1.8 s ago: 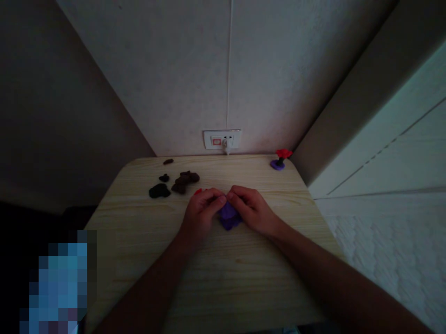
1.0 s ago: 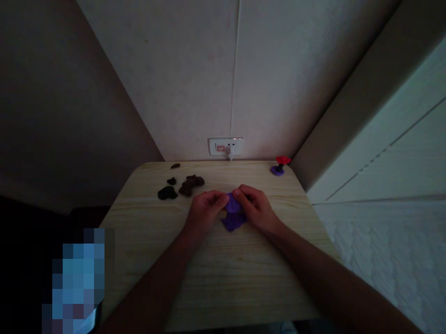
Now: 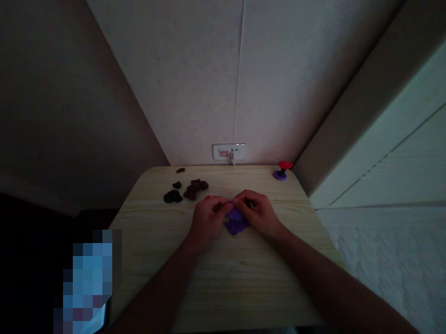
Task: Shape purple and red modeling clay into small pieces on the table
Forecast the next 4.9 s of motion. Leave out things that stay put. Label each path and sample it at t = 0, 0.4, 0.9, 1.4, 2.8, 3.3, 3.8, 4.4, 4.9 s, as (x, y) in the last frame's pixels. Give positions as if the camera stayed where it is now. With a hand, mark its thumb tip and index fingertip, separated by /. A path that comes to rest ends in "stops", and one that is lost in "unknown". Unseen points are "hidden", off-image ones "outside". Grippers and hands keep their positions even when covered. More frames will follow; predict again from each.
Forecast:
flattened purple clay disc: (235, 212) (236, 212) (247, 195) (234, 204) (233, 211) (232, 211) (233, 204) (232, 202) (235, 212)
left hand: (234, 203)/(233, 208) (234, 201)/(234, 208) (207, 191)/(216, 194) (236, 203)/(233, 197) (233, 202)/(232, 202) (231, 199)/(230, 203) (231, 199)/(231, 199) (236, 201)/(233, 202) (235, 203)/(233, 211)
right hand: (232, 202)/(235, 207) (233, 199)/(236, 207) (244, 187)/(244, 190) (235, 196)/(236, 197) (232, 202)/(233, 202) (231, 202)/(232, 203) (234, 199)/(234, 201) (234, 199)/(234, 200) (232, 203)/(236, 208)

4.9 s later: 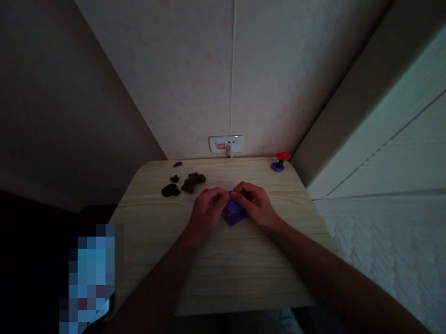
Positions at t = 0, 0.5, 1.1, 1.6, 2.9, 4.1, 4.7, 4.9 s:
left hand: (232, 195)/(230, 203) (229, 195)/(230, 200) (229, 192)/(230, 189) (229, 193)/(229, 194) stops

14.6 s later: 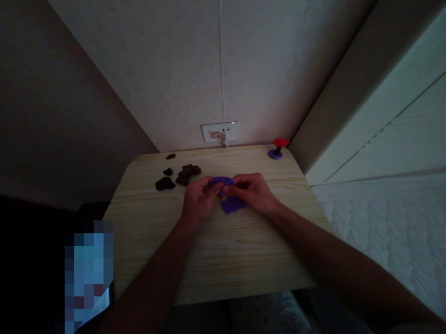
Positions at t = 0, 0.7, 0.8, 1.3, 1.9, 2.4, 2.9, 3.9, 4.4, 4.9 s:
right hand: (223, 192)/(225, 191) (224, 189)/(227, 189) (224, 189)/(228, 189) (225, 187)/(227, 184) (226, 183)/(231, 186) (226, 184)/(230, 188) (225, 188)/(226, 189) (229, 184)/(232, 186) (224, 193)/(225, 191) (226, 187)/(229, 191)

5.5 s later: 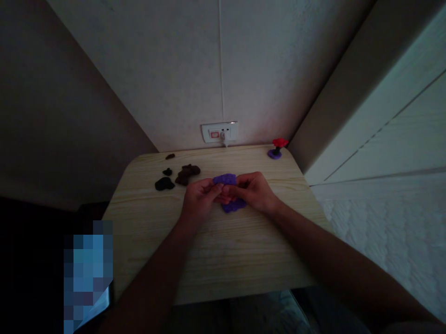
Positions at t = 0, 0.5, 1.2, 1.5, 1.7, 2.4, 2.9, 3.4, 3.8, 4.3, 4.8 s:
flattened purple clay disc: (224, 181) (226, 179) (223, 183) (224, 187) (224, 191) (228, 184) (229, 185) (226, 189) (229, 195) (230, 197) (231, 192)
left hand: (228, 184)/(225, 190) (228, 183)/(226, 188) (225, 181)/(223, 189) (223, 183)/(219, 194) (221, 180)/(219, 195) (234, 188)/(231, 198) (227, 183)/(227, 196) (221, 181)/(220, 195) (228, 182)/(226, 186) (227, 184)/(227, 187) (228, 183)/(225, 182)
right hand: (223, 191)/(230, 196) (225, 190)/(229, 196) (223, 193)/(223, 199) (222, 197)/(225, 200) (223, 197)/(227, 204) (232, 175)/(229, 194) (229, 181)/(228, 190) (225, 184)/(228, 193) (227, 184)/(231, 194) (227, 182)/(229, 187) (228, 180)/(229, 183)

